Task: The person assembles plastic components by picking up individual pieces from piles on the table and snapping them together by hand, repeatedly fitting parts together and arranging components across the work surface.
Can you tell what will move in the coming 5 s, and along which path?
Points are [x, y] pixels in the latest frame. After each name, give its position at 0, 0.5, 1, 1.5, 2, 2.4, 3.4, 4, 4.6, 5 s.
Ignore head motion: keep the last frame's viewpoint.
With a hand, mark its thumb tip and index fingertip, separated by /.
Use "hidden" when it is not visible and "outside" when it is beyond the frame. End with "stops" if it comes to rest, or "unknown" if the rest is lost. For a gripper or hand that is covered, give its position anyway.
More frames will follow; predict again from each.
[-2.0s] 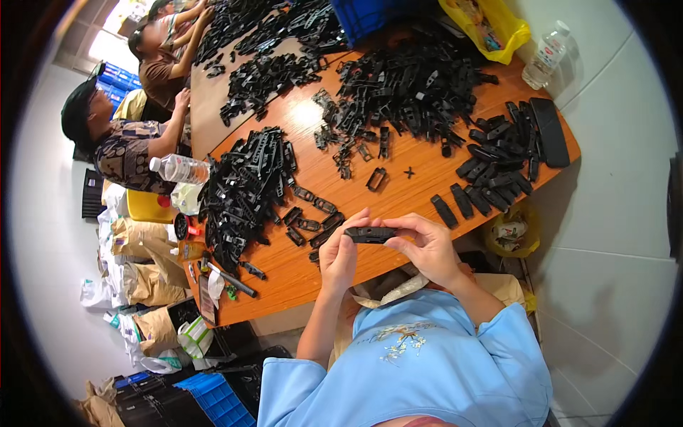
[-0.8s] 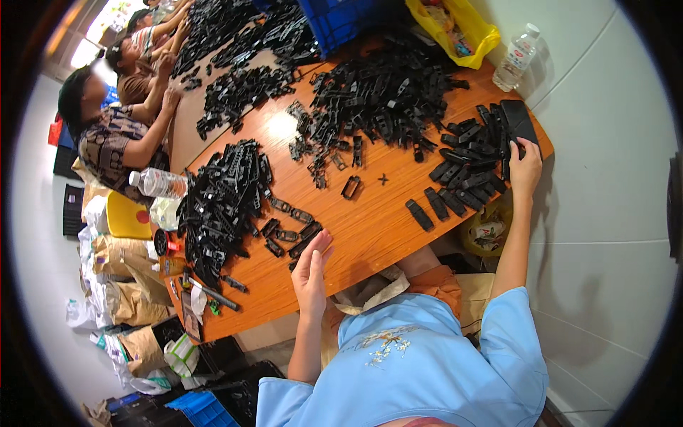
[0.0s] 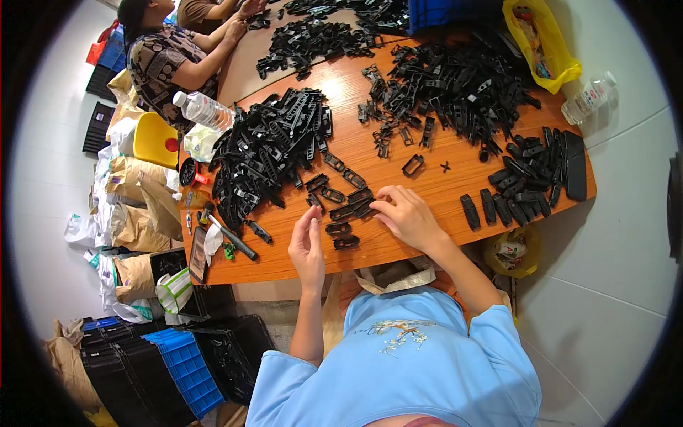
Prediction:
black plastic clip housing: [365, 210] [377, 215] [386, 217] [405, 247] [454, 232] [456, 220] [415, 211] [407, 222] [403, 230] [403, 258]
black plastic clip lever: [427, 131] [427, 131] [427, 131] [427, 131] [425, 127] [413, 147] [393, 208] [387, 222] [384, 229] [387, 248]
left hand: [314, 222]/[314, 207] [360, 219]/[361, 205] [374, 220]/[376, 210] [388, 245]/[400, 239] [424, 138]/[413, 124] [413, 154]/[406, 136] [386, 217]/[391, 193] [395, 231]/[397, 208] [388, 238]/[397, 216] [385, 252]/[400, 235]
right hand: [380, 215]/[378, 205] [394, 222]/[390, 215] [403, 226]/[397, 216] [420, 256]/[411, 250] [456, 243]/[459, 235] [456, 230]/[454, 226] [422, 220]/[417, 221] [410, 237]/[415, 224] [407, 243]/[409, 223] [405, 275]/[407, 257]

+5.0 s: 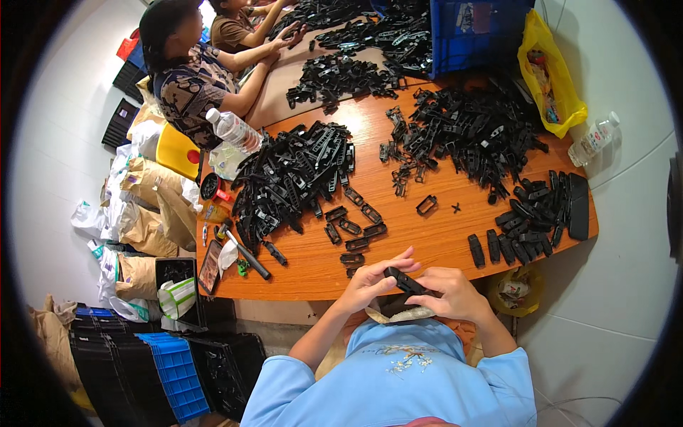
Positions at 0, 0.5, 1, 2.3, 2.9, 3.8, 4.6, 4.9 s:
black plastic clip housing: [412, 286] [408, 285] [410, 285] [489, 188] hidden hidden hidden hidden
black plastic clip lever: [398, 276] [409, 274] [413, 273] [487, 185] hidden hidden hidden hidden
open rectangular black clip housing: [427, 205] [427, 205] [427, 205] [429, 206] [416, 244] stops
small dark clip insert: [420, 173] [420, 173] [420, 173] [420, 173] [411, 192] [439, 217] [416, 247] [417, 248]
left hand: [395, 281]/[411, 266] [395, 281]/[399, 261] [388, 277]/[403, 265] [424, 221]/[426, 210] [413, 258]/[410, 250] [417, 262]/[421, 245] [421, 259]/[412, 236] [419, 259]/[412, 236]
right hand: [412, 303]/[415, 287] [404, 300]/[413, 291] [409, 298]/[411, 286] [483, 187]/[487, 180] [419, 205]/[417, 200] [444, 221]/[447, 216] [425, 250]/[428, 248] [424, 249]/[428, 246]

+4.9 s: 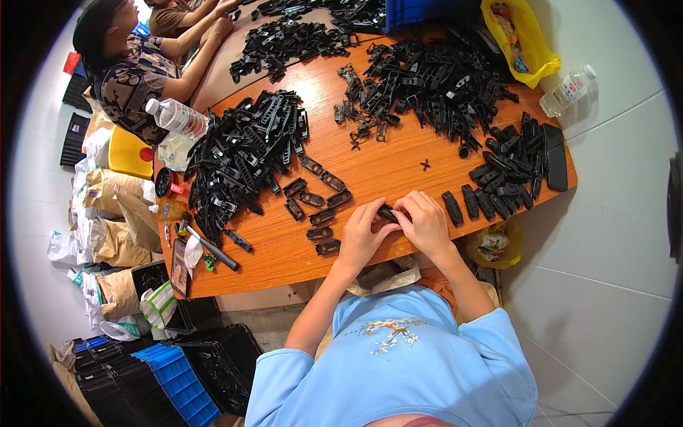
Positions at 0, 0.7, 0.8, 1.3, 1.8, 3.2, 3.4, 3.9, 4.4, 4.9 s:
open rectangular black clip housing: [388, 215] [400, 225] [402, 229] [446, 225] [482, 222] [421, 199] [420, 207] [410, 237] [404, 269] [542, 170]
small dark clip insert: [390, 213] [398, 222] [399, 225] hidden hidden hidden hidden hidden hidden hidden
black plastic clip lever: hidden hidden hidden hidden [450, 142] [402, 197] [400, 207] [393, 236] [388, 268] [539, 165]
left hand: [394, 225]/[383, 201] [389, 231]/[385, 224] [390, 234]/[386, 228] [423, 222]/[418, 222] [458, 152]/[442, 138] [388, 193]/[398, 196] [387, 200]/[396, 203] [391, 239]/[394, 233] [388, 278]/[392, 263] [378, 246]/[384, 227]
right hand: [397, 213]/[402, 210] [411, 236]/[408, 225] [413, 240]/[410, 229] [444, 236]/[445, 232] [482, 231]/[483, 230] [427, 205]/[428, 201] [427, 212]/[427, 199] [415, 244]/[413, 228] [409, 276]/[405, 261] [536, 182]/[542, 177]

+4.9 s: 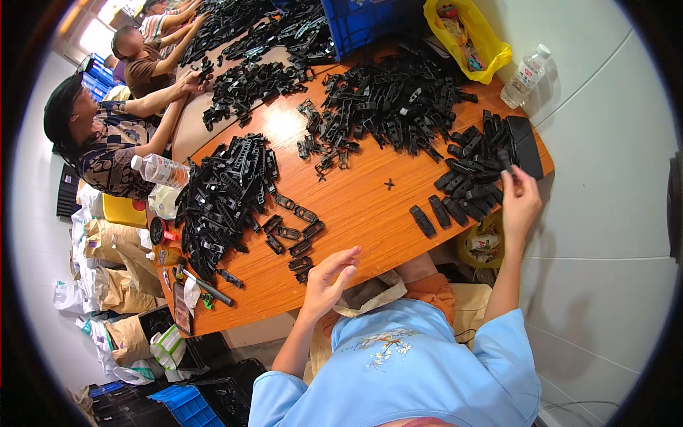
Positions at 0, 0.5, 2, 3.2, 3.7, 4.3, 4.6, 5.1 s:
black plastic clip housing: [313, 228] [313, 228] [313, 228] [314, 229] [336, 237] [370, 243] [375, 248] [374, 239]
small dark slotted clip frame: hidden hidden hidden hidden hidden hidden [331, 159] [310, 163]
left hand: [354, 268]/[357, 249] [315, 267]/[315, 257] [311, 267]/[309, 255] [318, 235]/[305, 224] [339, 244]/[325, 228] [335, 183]/[332, 175] [333, 159]/[330, 151] [313, 163]/[313, 158]
right hand: [503, 178]/[509, 172] [481, 165]/[483, 155] outside [361, 237]/[361, 239] [358, 237]/[351, 224] [382, 251]/[380, 244] [385, 256]/[385, 250] [382, 248]/[382, 241]

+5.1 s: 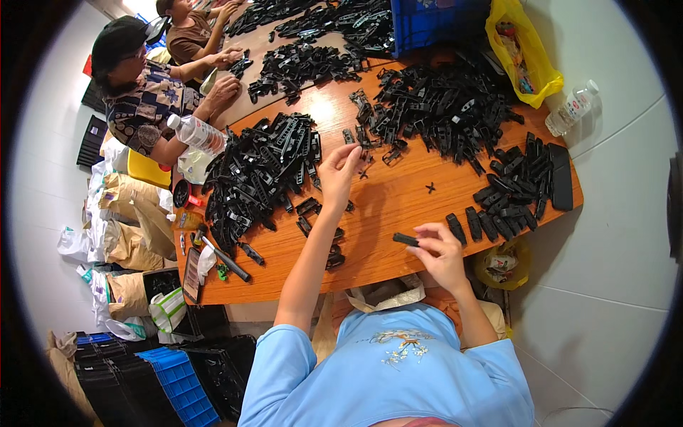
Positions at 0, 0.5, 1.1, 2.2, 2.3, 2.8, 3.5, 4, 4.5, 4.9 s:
black plastic clip housing: [407, 239] [409, 197] [413, 220] [422, 202] [416, 202] [401, 222] [395, 227] [395, 227] [388, 239] [378, 249]
small dark slotted clip frame: [355, 153] [379, 190] [365, 159] hidden hidden hidden hidden hidden hidden hidden
black plastic clip lever: hidden hidden hidden [388, 183] [386, 193] [377, 215] [375, 220] [376, 224] [372, 233] [358, 242]
left hand: [359, 153]/[359, 148] [364, 192]/[373, 188] [363, 163]/[359, 155] [370, 180]/[385, 178] [371, 193]/[384, 186] [378, 227]/[373, 196] [366, 226]/[374, 204] [376, 232]/[378, 212] [371, 239]/[377, 221] [359, 248]/[369, 234]
right hand: [413, 249]/[414, 242] [413, 210]/[413, 203] [416, 231]/[419, 225] [425, 214]/[425, 209] [424, 216]/[421, 211] [417, 228]/[411, 224] [407, 234]/[402, 230] [398, 242]/[397, 237] [391, 255]/[393, 228] [383, 260]/[389, 243]

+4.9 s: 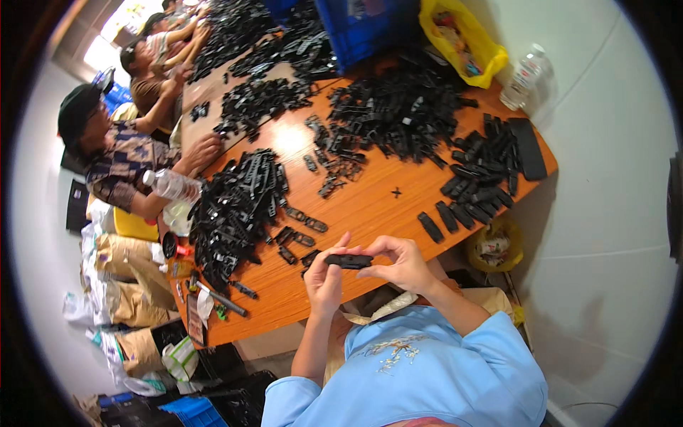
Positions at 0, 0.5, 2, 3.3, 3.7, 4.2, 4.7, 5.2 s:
black plastic clip housing: [356, 262] [368, 260] [427, 199] stops
black plastic clip lever: [337, 259] [349, 257] [418, 199] stops
black plastic clip lever: hidden hidden hidden [391, 146] [350, 242] [302, 273] [299, 255] [333, 236]
black plastic clip housing: [316, 225] [316, 225] [316, 225] [316, 225] [316, 225] [316, 225] [322, 221] [337, 241]
left hand: [337, 265]/[345, 249] [342, 262]/[353, 247] [361, 259]/[362, 244] [368, 266]/[371, 254] [351, 262]/[354, 248] [293, 284]/[295, 272] [291, 268]/[294, 253] [337, 249]/[329, 235]
right hand: [363, 271]/[365, 255] [371, 273]/[375, 258] [416, 153]/[424, 131] [395, 154]/[387, 141] [368, 237]/[353, 226] [335, 237]/[331, 224] [334, 233]/[329, 223] [345, 254]/[341, 244]

